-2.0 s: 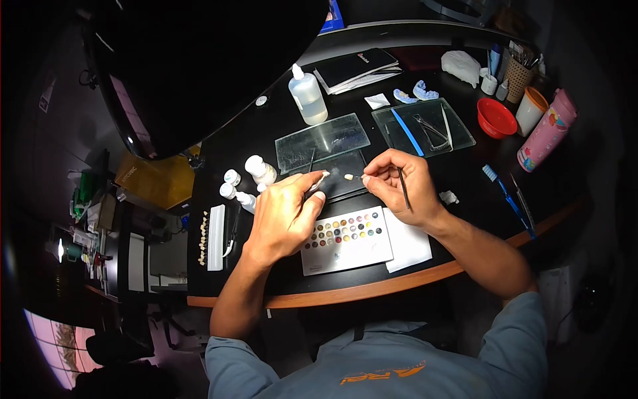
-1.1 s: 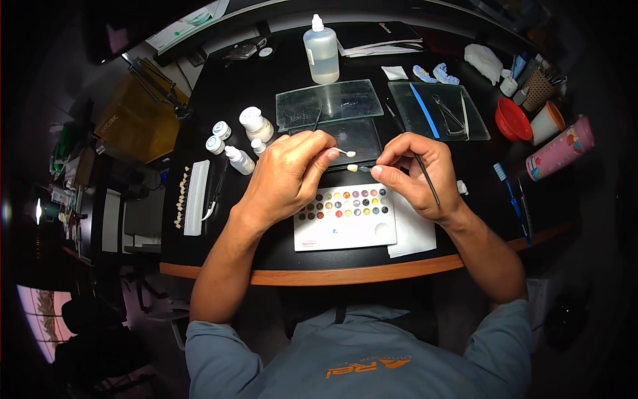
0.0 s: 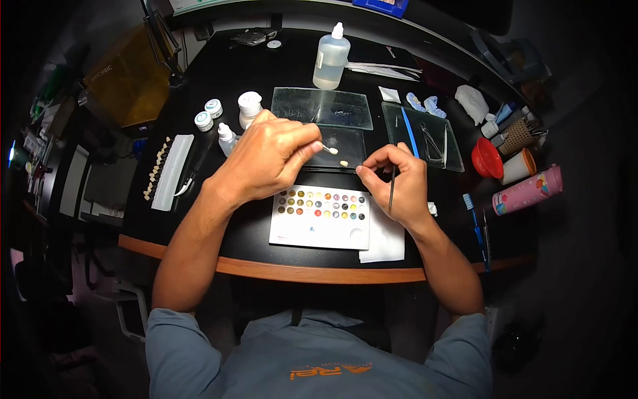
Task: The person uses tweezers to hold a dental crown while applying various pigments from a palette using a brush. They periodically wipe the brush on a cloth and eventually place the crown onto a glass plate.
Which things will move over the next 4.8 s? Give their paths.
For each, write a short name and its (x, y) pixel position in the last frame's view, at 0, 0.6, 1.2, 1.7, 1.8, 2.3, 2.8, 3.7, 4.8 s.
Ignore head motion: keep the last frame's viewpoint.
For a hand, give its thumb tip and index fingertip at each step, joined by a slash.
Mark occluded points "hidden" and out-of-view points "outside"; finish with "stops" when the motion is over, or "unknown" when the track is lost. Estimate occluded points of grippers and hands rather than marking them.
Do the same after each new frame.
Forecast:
white dental crown: (333, 151) (301, 114) (286, 99) (293, 99) (297, 103) (299, 106) (302, 109) (303, 110) (312, 127)
metal tweezers: (323, 147) (287, 113) (255, 104) (262, 108) (267, 109) (268, 112) (270, 115) (271, 116) (299, 127)
fine black-handled brush: (392, 187) (396, 125) (347, 175) (361, 185) (351, 181) (338, 165) (336, 168) (337, 166) (394, 169)
left hand: (316, 148)/(307, 150) (282, 116)/(273, 123) (263, 102)/(261, 110) (273, 105)/(269, 115) (277, 109)/(273, 117) (278, 112)/(274, 120) (280, 115)/(276, 122) (281, 115)/(278, 123) (290, 129)/(295, 128)
right hand: (361, 170)/(366, 170) (384, 138)/(377, 138) (334, 165)/(311, 162) (328, 189)/(322, 183) (312, 188)/(311, 183) (299, 177)/(300, 179) (297, 180)/(297, 182) (300, 179)/(299, 181) (346, 164)/(356, 163)

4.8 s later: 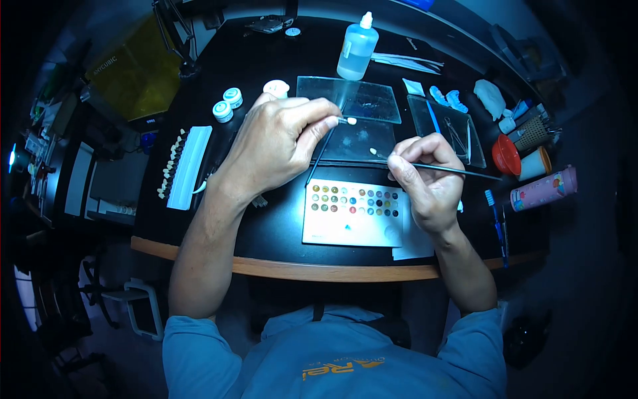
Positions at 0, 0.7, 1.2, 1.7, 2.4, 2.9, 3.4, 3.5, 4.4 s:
white dental crown: (352, 121) (378, 180) (383, 193) (382, 193) (384, 194) hidden hidden hidden (372, 174)
metal tweezers: (338, 120) (370, 173) (376, 180) (375, 179) (377, 183) hidden hidden hidden (364, 166)
fine black-handled brush: (439, 169) (447, 222) (444, 232) (443, 232) (448, 235) (420, 241) (423, 239) (423, 241) (464, 243)
left hand: (328, 122)/(333, 121) (357, 174)/(367, 165) (368, 184)/(387, 169) (367, 184)/(382, 171) (367, 183)/(379, 173) (363, 188)/(371, 171) (368, 186)/(373, 174) (367, 187)/(372, 174) (357, 167)/(362, 154)
right hand: (391, 162)/(400, 161) (406, 202)/(422, 205) (405, 207)/(424, 212) (405, 208)/(422, 213) (407, 210)/(423, 214) (386, 220)/(399, 221) (386, 220)/(397, 219) (386, 220)/(398, 220) (432, 228)/(442, 231)

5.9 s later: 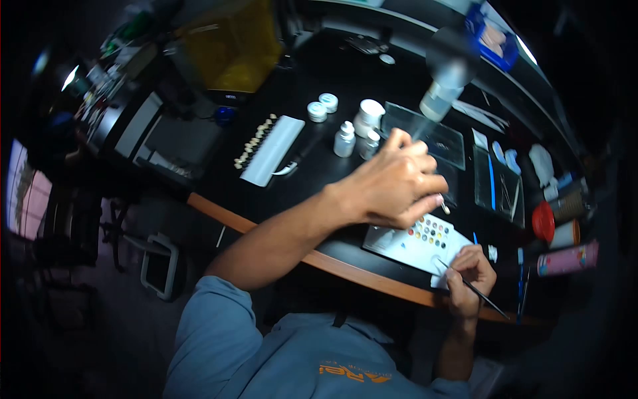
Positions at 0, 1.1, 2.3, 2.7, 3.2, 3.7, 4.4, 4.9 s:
white dental crown: (447, 210) (445, 225) (448, 230) stops
metal tweezers: (442, 203) (443, 218) (430, 194) stops
fine black-handled brush: (472, 287) (496, 269) (484, 277) stops
left hand: (434, 204)/(435, 193) (434, 215)/(453, 203) (436, 220)/(454, 210) stops
right hand: (451, 273)/(457, 276) (471, 241)/(483, 243) (461, 249)/(474, 256) stops

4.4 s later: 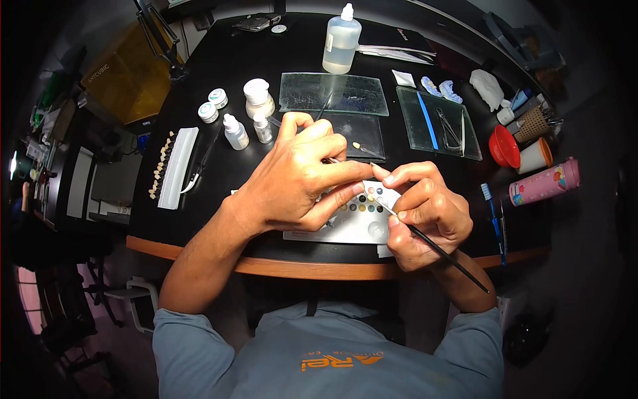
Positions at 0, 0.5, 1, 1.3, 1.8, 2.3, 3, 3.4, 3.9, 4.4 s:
metal tweezers: (333, 160) (332, 160) (333, 161) (331, 160) (331, 160) (364, 186) stops

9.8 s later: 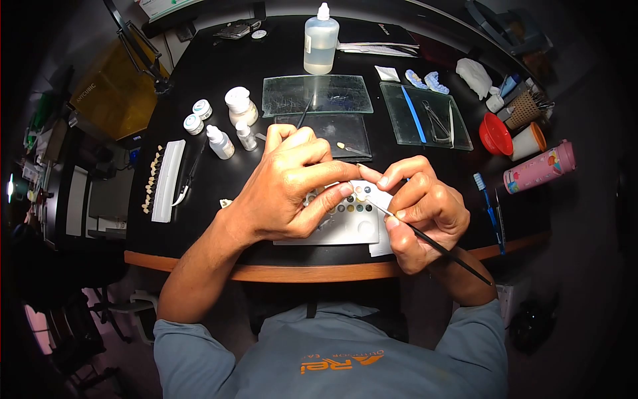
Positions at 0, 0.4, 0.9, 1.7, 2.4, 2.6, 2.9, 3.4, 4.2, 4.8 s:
white dental crown: (361, 197) (361, 199) (360, 199) (360, 198) (362, 198) (363, 199) (364, 185) (364, 184) (368, 190) (368, 192)
fine black-handled brush: (427, 238) (432, 241) (429, 239) (425, 238) (433, 245) (439, 236) (440, 187) stops
right hand: (388, 217)/(404, 221) (392, 219)/(405, 221) (387, 215)/(405, 218) (386, 215)/(401, 217) (395, 225)/(409, 227) (401, 220)/(417, 222) (408, 178)/(416, 185) (407, 181)/(414, 183) (410, 186)/(415, 181) (413, 187)/(418, 182)

